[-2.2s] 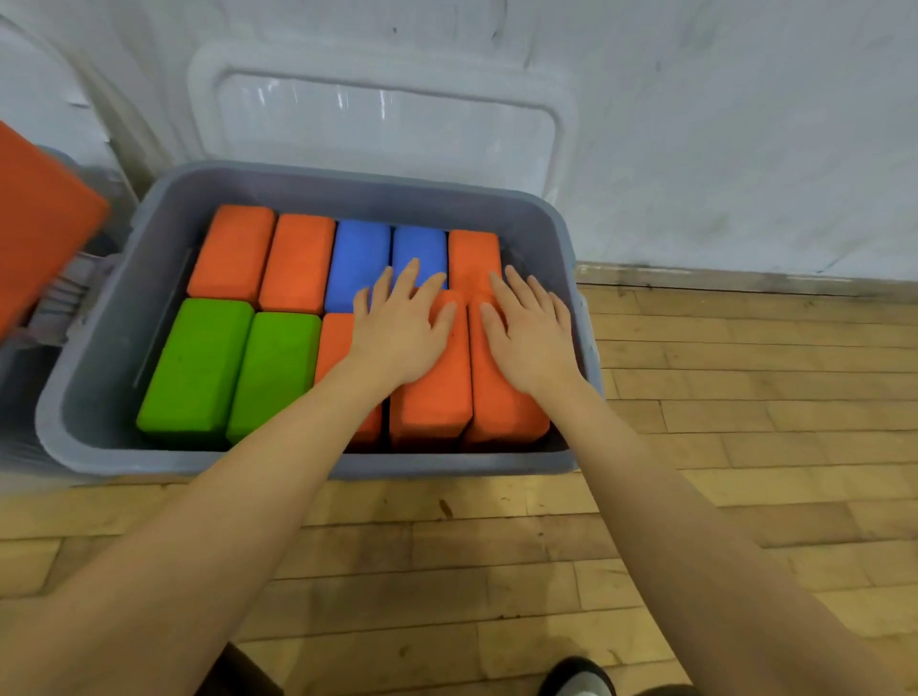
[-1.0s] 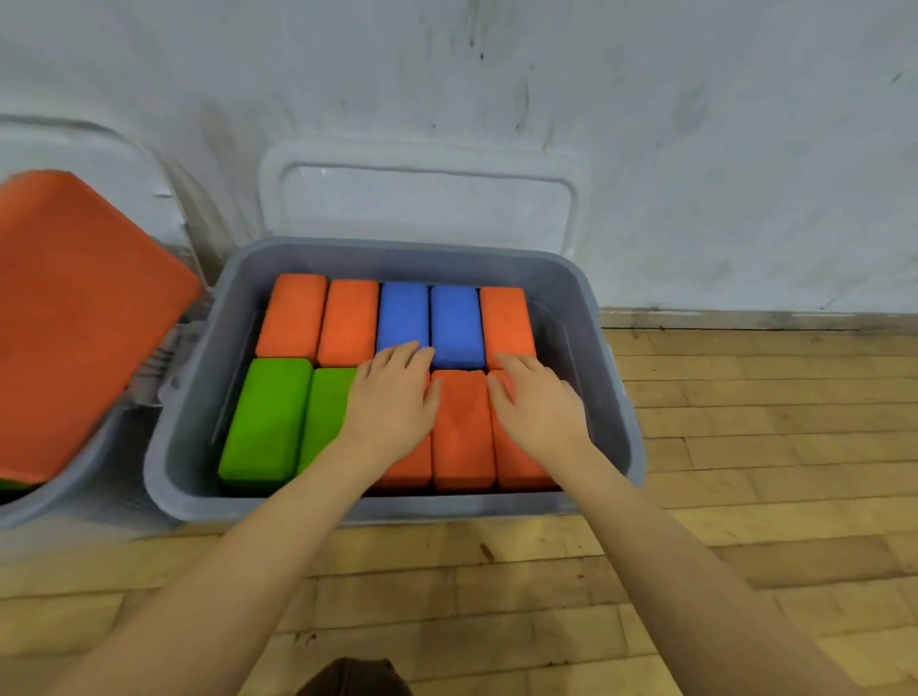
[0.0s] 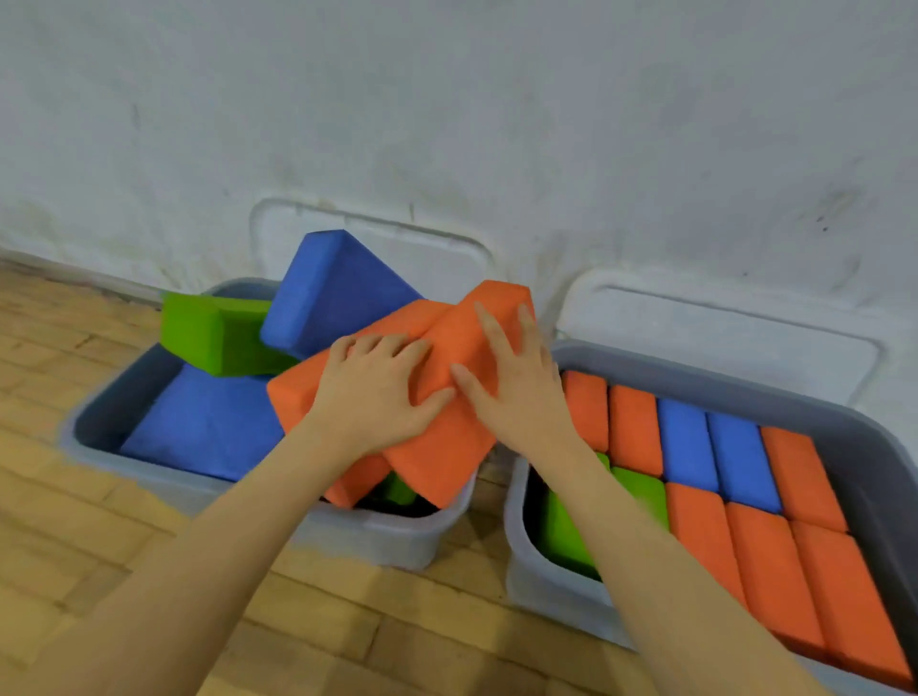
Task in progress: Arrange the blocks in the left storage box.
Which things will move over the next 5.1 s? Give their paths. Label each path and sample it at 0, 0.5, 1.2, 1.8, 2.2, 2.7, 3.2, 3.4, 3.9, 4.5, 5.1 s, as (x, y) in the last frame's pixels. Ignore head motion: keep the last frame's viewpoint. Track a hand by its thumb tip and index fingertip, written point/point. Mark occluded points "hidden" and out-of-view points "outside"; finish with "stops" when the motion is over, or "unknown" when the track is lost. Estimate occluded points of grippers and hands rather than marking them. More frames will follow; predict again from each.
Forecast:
orange foam block: (459, 395) (480, 389) (472, 403) (563, 417) (565, 393) (541, 328) (545, 345) stops
orange foam block: (313, 390) (313, 390) (313, 390) (313, 390) (313, 390) (313, 390) (373, 401) (382, 404) (384, 371) (535, 300) (551, 285)
left hand: (454, 392)/(422, 351) (429, 393)/(429, 355) (441, 362)/(454, 339) (582, 387)/(537, 360) (558, 426)/(547, 360) (502, 372)/(492, 331) (441, 322)/(419, 290) (407, 373)/(377, 344) (386, 333)/(379, 309) (524, 265)/(531, 238) (515, 305)/(502, 282)
right hand: (455, 364)/(477, 305) (456, 341)/(485, 298) (497, 333)/(529, 281) (615, 403)/(632, 376) (586, 437)/(614, 390) (551, 362)/(569, 327) (476, 317)/(486, 281) (430, 341)/(439, 288) (425, 318)/(437, 266) (587, 255)/(626, 216) (600, 318)/(608, 285)

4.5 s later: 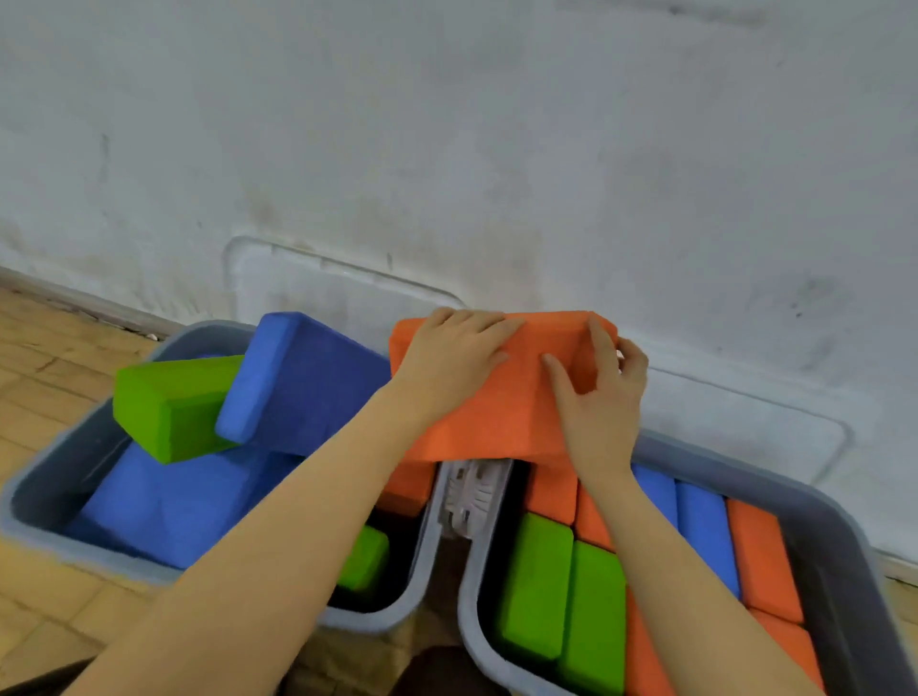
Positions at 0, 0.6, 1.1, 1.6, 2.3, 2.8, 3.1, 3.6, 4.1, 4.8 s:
orange foam block: (502, 385) (522, 358) (525, 366) (522, 379) stops
blue foam block: (301, 383) (301, 383) (301, 383) (301, 383) (328, 342) (343, 224) (476, 200) (586, 307) (608, 347) (593, 324)
green foam block: (172, 406) (172, 406) (172, 406) (172, 406) (222, 381) (196, 240) (298, 190) (465, 211) (535, 252) (555, 284)
left hand: (489, 358)/(499, 328) (482, 388)/(470, 360) (429, 386)/(422, 358) (220, 392)/(219, 370) (214, 404)/(183, 359) (181, 286)/(129, 220) (295, 236)/(226, 156) (499, 269)/(443, 185) (575, 317)/(544, 237) (572, 345)/(540, 279)
right hand: (553, 354)/(595, 315) (567, 407)/(576, 373) (512, 393)/(521, 361) (244, 431)/(268, 364) (260, 390)/(271, 353) (244, 235)/(274, 189) (417, 219)/(446, 156) (602, 327)/(673, 259) (628, 389)/(699, 340) (626, 343)/(661, 286)

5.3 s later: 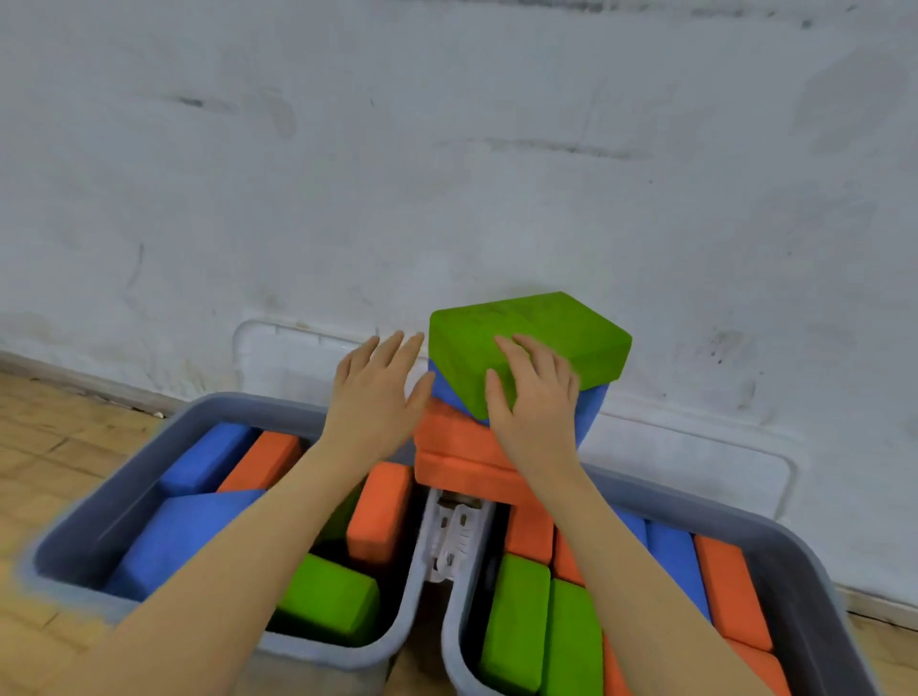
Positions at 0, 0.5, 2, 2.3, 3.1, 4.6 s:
green foam block: (531, 347) (486, 348) stops
blue foam block: (179, 538) (179, 538) (120, 517) (132, 528) (121, 539) (142, 532)
green foam block: (341, 514) (341, 514) (341, 514) (341, 514) (284, 475) (274, 478)
orange foam block: (261, 464) (261, 464) (261, 464) (261, 464) (261, 464) (250, 482)
left hand: (431, 373)/(413, 338) (232, 452)/(246, 431) (142, 482)/(158, 439) (171, 506)/(168, 459) (177, 485)/(181, 445) (186, 502)/(188, 463)
right hand: (493, 371)/(498, 338) (260, 453)/(281, 435) (163, 493)/(174, 468) (187, 501)/(191, 484) (248, 488)/(274, 452) (215, 467)/(217, 449)

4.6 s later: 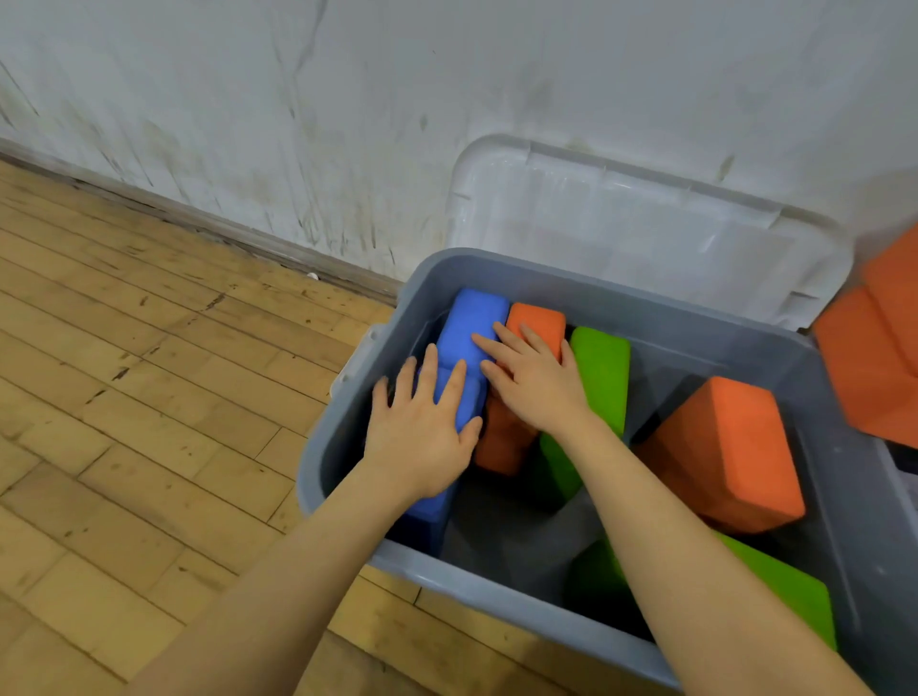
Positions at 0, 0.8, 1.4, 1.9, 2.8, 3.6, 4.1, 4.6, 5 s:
blue foam block: (430, 452) (431, 464) (480, 456) stops
green foam block: (760, 585) (760, 585) (760, 585) (793, 626) (735, 512) (685, 507) (686, 432) (684, 427) (664, 424)
orange foam block: (729, 453) (729, 453) (729, 453) (739, 446) (795, 468) (760, 488) (752, 434) (726, 441) (723, 437)
left hand: (479, 412)/(463, 352) (469, 424)/(457, 363) (678, 465)/(673, 408) (716, 623)/(771, 532) (746, 461)/(686, 402) (701, 520)/(710, 441) (714, 408)/(703, 369) (672, 483)/(693, 374) (630, 490)/(651, 407)
right hand: (486, 360)/(476, 332) (479, 356)/(479, 323) (694, 453)/(696, 427) (713, 480)/(725, 425) (781, 462)/(785, 421) (746, 482)/(762, 438) (726, 444)/(751, 390) (691, 473)/(729, 390) (694, 464)/(721, 398)

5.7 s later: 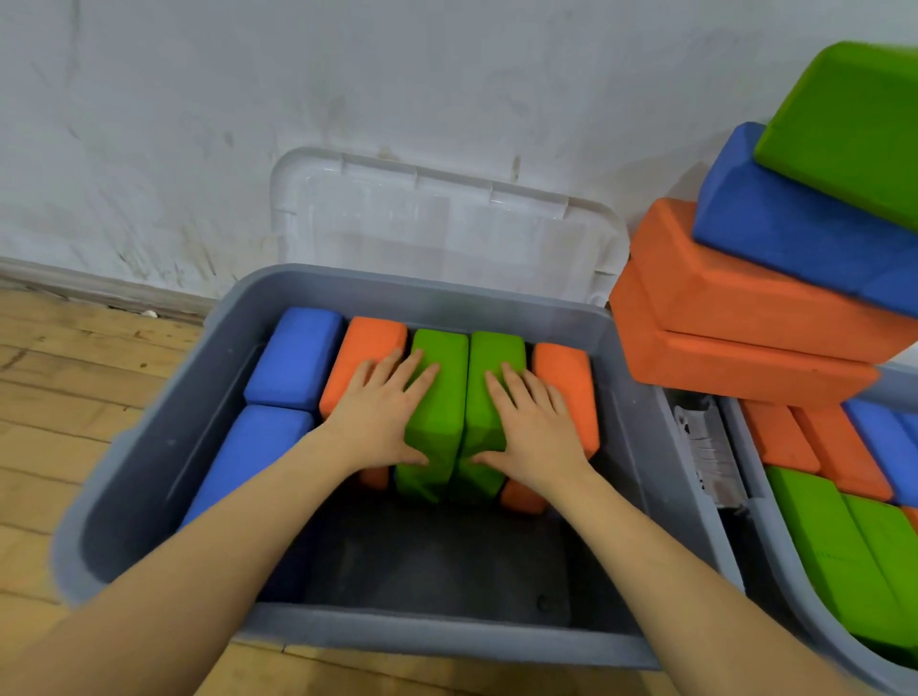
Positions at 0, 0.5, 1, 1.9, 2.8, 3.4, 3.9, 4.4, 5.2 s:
blue foam block: (803, 230) (803, 230) (803, 230) (803, 230) (886, 204) (875, 216) outside (634, 265) (496, 304)
green foam block: (849, 129) (849, 129) (849, 129) (867, 147) (587, 188) (577, 237) (525, 223) (360, 280) (375, 328)
green foam block: (435, 409) (435, 405) (434, 414) hidden (436, 443) stops
green foam block: (491, 409) (493, 408) (489, 416) (496, 449) stops
orange foam block: (564, 409) (565, 403) (551, 427) (559, 434) stops
orange foam block: (364, 380) (365, 380) (367, 383) (394, 381) stops
left hand: (433, 457)/(440, 354) (416, 480)/(428, 385) (452, 403)/(446, 339) (877, 212)/outside (734, 176)/(699, 110) (772, 213)/(726, 159) (790, 196)/(707, 131) (394, 230)/(319, 197) (340, 243)/(323, 174)
right hand: (472, 464)/(490, 373) (488, 474)/(499, 389) (496, 413)/(512, 350) outside (861, 263)/outside outside outside (514, 224)/(575, 181) (459, 243)/(497, 176)

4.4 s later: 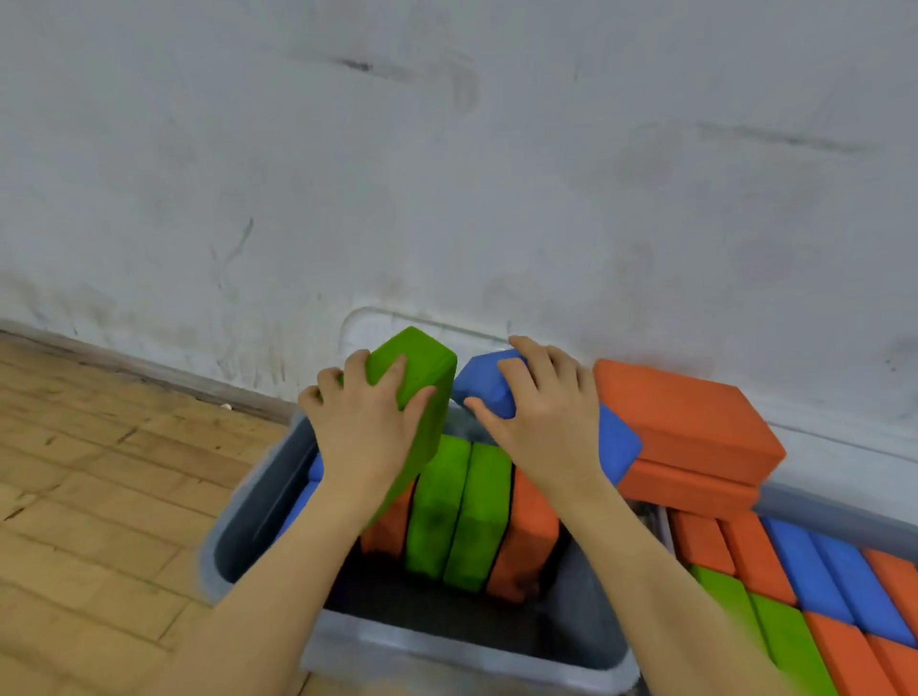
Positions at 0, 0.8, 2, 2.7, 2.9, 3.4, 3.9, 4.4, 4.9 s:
blue foam block: (545, 413) (474, 423) (485, 501) (451, 503) (476, 508) (414, 521) (398, 561) (409, 565) (399, 565)
green foam block: (399, 402) (380, 410) (380, 479) (358, 469) (385, 477) (328, 505) (343, 549) (354, 553) (349, 553)
left hand: (425, 390)/(391, 370) (397, 390)/(391, 352) (400, 406)/(390, 382) (401, 425)/(387, 386) (430, 454)/(418, 412) (360, 508)/(355, 446) (345, 569)/(359, 529) (369, 529)/(369, 485) (359, 528)/(361, 485)
right hand: (479, 394)/(508, 376) (458, 394)/(480, 359) (471, 468)/(496, 436) (454, 465)/(484, 430) (473, 474)/(501, 438) (402, 508)/(431, 466) (394, 572)/(410, 528) (399, 533)/(424, 491) (393, 532)/(409, 491)

